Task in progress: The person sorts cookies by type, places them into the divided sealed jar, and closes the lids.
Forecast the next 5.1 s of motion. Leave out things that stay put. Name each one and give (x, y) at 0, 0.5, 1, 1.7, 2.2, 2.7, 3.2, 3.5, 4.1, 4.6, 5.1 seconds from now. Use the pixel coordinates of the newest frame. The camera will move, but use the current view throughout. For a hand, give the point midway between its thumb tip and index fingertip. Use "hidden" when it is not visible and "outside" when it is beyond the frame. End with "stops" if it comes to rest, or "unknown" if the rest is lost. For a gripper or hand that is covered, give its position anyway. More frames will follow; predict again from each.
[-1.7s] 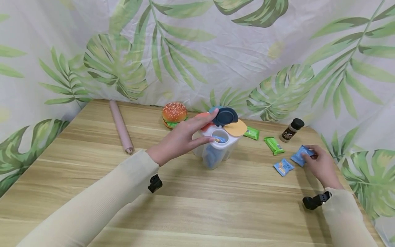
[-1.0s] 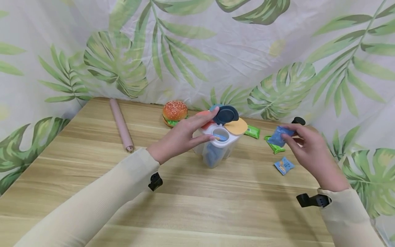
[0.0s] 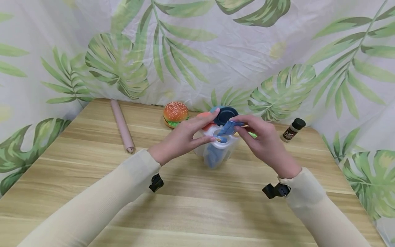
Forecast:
blue cookie packet: (228, 128) (224, 132) (221, 136) (219, 136) (218, 137) (218, 137) (220, 139) (220, 139) hidden hidden hidden
right hand: (226, 126) (219, 128) (216, 134) (215, 139) (215, 142) (215, 143) (232, 140) (255, 140) (280, 162) (278, 164) (281, 159)

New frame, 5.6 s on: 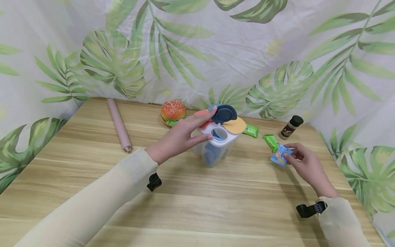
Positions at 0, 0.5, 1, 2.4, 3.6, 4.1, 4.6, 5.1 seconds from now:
blue cookie packet: (281, 156) (262, 142) (244, 128) (222, 128) (215, 133) (215, 135) (218, 136) (218, 136)
right hand: (275, 150) (257, 138) (241, 123) (217, 125) (209, 139) (208, 141) (216, 136) (230, 114)

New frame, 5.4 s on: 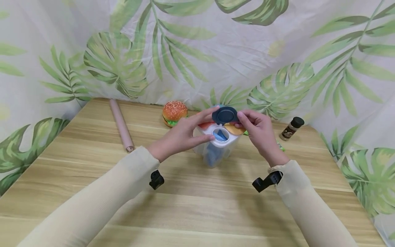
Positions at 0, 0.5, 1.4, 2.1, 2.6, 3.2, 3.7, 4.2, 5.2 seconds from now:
left hand: (209, 122) (208, 118) (208, 130) (210, 133) (210, 134) (209, 134) (210, 135) (209, 135) (193, 135)
right hand: (228, 115) (228, 116) (221, 135) (219, 139) (219, 141) (219, 141) (219, 142) (218, 142) (235, 123)

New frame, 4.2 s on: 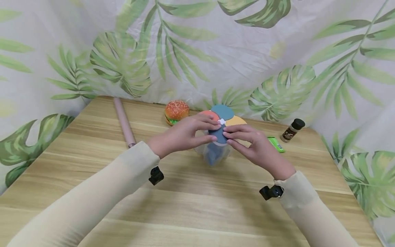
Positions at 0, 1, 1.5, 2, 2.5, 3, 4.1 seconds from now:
left hand: (210, 134) (195, 133) (192, 125) (192, 114) unknown
right hand: (218, 141) (236, 123) (236, 128) (233, 140) (229, 147) (230, 148) (224, 140)

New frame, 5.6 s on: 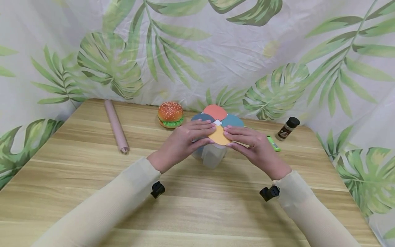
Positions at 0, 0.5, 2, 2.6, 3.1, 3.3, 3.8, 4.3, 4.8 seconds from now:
right hand: (219, 140) (219, 139) (220, 114) (224, 115) (244, 118) (241, 126) (234, 129) stops

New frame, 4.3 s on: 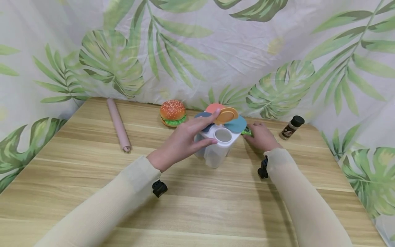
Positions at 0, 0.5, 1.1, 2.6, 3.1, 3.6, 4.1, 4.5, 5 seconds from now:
green cookie packet: (247, 131) (248, 130) (254, 130) (258, 108) (232, 120) (226, 124) (224, 127) (224, 128) (224, 134)
right hand: (237, 130) (237, 128) (247, 123) (250, 105) (228, 119) (223, 123) (220, 125) (220, 127) (215, 135)

